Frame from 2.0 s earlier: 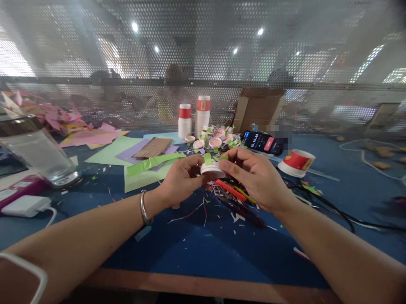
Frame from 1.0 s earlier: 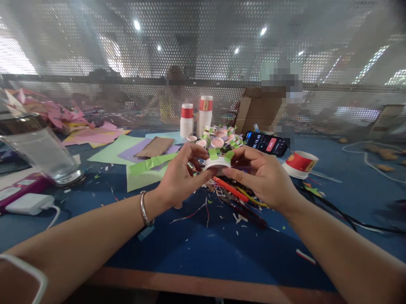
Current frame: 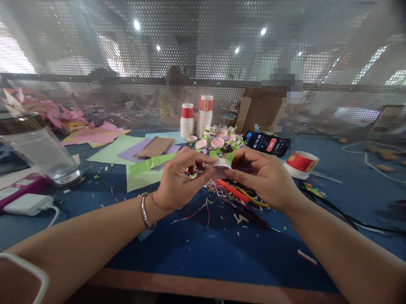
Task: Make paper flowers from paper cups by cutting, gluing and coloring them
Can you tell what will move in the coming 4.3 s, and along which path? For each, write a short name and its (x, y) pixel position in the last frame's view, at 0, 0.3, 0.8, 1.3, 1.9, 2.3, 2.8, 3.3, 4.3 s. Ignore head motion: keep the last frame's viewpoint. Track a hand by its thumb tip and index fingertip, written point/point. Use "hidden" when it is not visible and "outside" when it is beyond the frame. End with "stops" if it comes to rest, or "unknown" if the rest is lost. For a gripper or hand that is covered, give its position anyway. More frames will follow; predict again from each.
white cup-base flower with green and purple paper petals: (219, 165) (219, 164) (218, 164) (219, 163) (217, 169) (219, 170) (221, 182) (213, 160) (211, 160)
left hand: (216, 168)/(216, 163) (216, 169)/(211, 153) (218, 163)/(205, 150) (214, 159)/(203, 149) (218, 167)/(208, 142) (219, 169)/(210, 141) (220, 183)/(212, 153) (214, 164)/(199, 144) (211, 162)/(200, 150)
right hand: (222, 177)/(227, 169) (222, 173)/(228, 168) (225, 168)/(225, 160) (226, 165)/(223, 158) (224, 169)/(221, 166) (225, 170)/(222, 168) (223, 174)/(222, 171) (220, 172)/(219, 162) (218, 174)/(220, 155)

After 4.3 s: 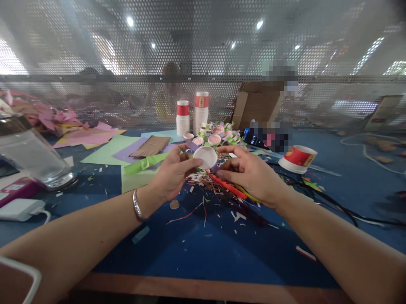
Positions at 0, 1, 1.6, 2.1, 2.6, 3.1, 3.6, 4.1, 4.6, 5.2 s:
white cup-base flower with green and purple paper petals: (206, 158) (204, 169) (195, 157) (197, 160) (203, 163) (221, 151) (205, 172) (207, 202) stops
orange marker: (228, 187) (228, 187) (228, 187) (228, 187) (228, 187) (228, 187) (228, 187) (228, 187) (228, 187) (221, 180)
left hand: (205, 160)/(195, 148) (212, 164)/(201, 163) (197, 149)/(192, 152) (201, 155)/(193, 158) (204, 157)/(197, 162) (186, 140)/(187, 147) (208, 169)/(202, 157) (210, 202)/(216, 187) (208, 171)/(209, 173) (228, 219)/(227, 218)
right hand: (213, 172)/(215, 153) (212, 174)/(214, 153) (211, 171)/(214, 155) (218, 165)/(217, 159) (206, 176)/(209, 153) (217, 162)/(223, 142) (207, 185)/(205, 163) (230, 159)/(229, 159) (256, 156)/(258, 161) (227, 186)/(229, 188)

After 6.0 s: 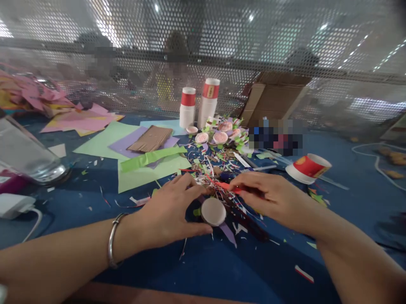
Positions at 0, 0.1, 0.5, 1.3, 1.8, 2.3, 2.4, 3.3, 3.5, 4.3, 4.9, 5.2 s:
orange marker: (232, 187) (227, 185) (232, 194) (231, 186) (238, 194) (242, 194) (243, 193) (231, 190) (230, 192) (217, 196) (220, 198) (219, 199)
small coin: (174, 212) (174, 212) (174, 212) (174, 212) (192, 210) (212, 207) (214, 208) (212, 212) stops
left hand: (211, 230)/(210, 193) (212, 229)/(212, 194) (211, 229)/(210, 200) (197, 185)/(201, 179) (170, 211)/(175, 210) (209, 204)/(216, 207) (211, 206)/(217, 208) (211, 208)/(212, 210) (210, 208)/(210, 212) (212, 246)/(210, 216) (213, 249)/(211, 213) (213, 251)/(210, 213)
right hand: (238, 192)/(227, 193) (239, 188)/(229, 190) (236, 200)/(234, 198) (243, 182)/(246, 187) (239, 185)/(242, 187) (239, 188)/(241, 189) (239, 189)/(240, 188) (236, 189)/(237, 189) (236, 191)/(236, 191) (224, 198)/(222, 200) (228, 199)/(228, 203) (228, 198)/(231, 205)

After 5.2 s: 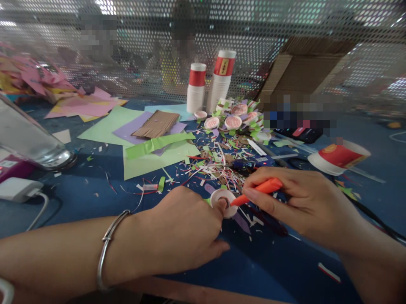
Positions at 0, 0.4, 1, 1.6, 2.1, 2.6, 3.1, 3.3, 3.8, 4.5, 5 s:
orange marker: (256, 193) (248, 188) (246, 188) (254, 184) (249, 203) (243, 206) (247, 209) (249, 207) (266, 197) (274, 198) (268, 199)
left hand: (226, 244)/(221, 204) (223, 248)/(216, 211) (222, 247)/(220, 207) (233, 234)/(214, 214) (256, 173)/(233, 202) (257, 171)/(244, 190) (258, 173)/(235, 198) (243, 184)/(228, 207) (220, 204)/(222, 203) (227, 208)/(227, 200) (208, 204)/(207, 202)
right hand: (247, 189)/(249, 197) (243, 187)/(239, 190) (239, 188)/(235, 193) (247, 182)/(244, 188) (240, 199)/(240, 207) (236, 204)/(230, 213) (239, 206)/(234, 214) (240, 206)/(236, 213) (252, 194)/(252, 201) (258, 193)/(259, 201) (254, 195)/(255, 201)

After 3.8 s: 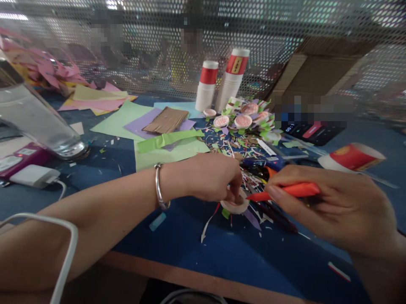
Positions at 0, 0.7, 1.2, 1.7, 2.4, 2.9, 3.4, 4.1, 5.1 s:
orange marker: (283, 193) (291, 193) (285, 194) (274, 196) (270, 189) (261, 189) (272, 196) (260, 188) (261, 189)
left hand: (232, 199)/(233, 198) (238, 203)/(238, 196) (222, 198)/(220, 196) (226, 211)/(227, 182) (229, 220)/(240, 188) (233, 219)/(240, 193) (232, 218)/(237, 193) (231, 219)/(239, 192) (229, 217)/(241, 194)
right hand: (268, 189)/(268, 196) (274, 188)/(275, 196) (271, 190)/(271, 196) (262, 193)/(262, 198) (261, 188)/(257, 190) (252, 190)/(246, 187) (261, 190)/(265, 204) (251, 190)/(246, 190) (253, 190)/(249, 192)

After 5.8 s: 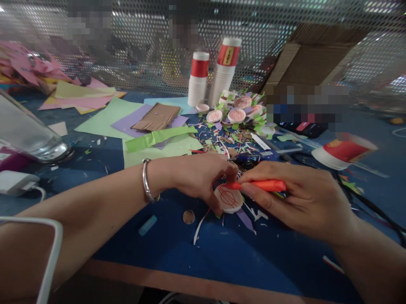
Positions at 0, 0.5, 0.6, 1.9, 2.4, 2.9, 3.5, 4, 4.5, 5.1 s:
orange marker: (256, 186) (268, 192) (269, 192) (258, 186) (266, 190) (251, 191) (259, 192) (260, 197) (251, 192) (257, 195)
right hand: (245, 187)/(240, 187) (254, 186)/(259, 200) (254, 186)/(258, 199) (247, 184)/(244, 188) (255, 184)/(252, 194) (242, 191)/(237, 197) (247, 189)/(246, 198) (246, 191)/(250, 203) (242, 191)/(239, 196) (243, 187)/(246, 201)

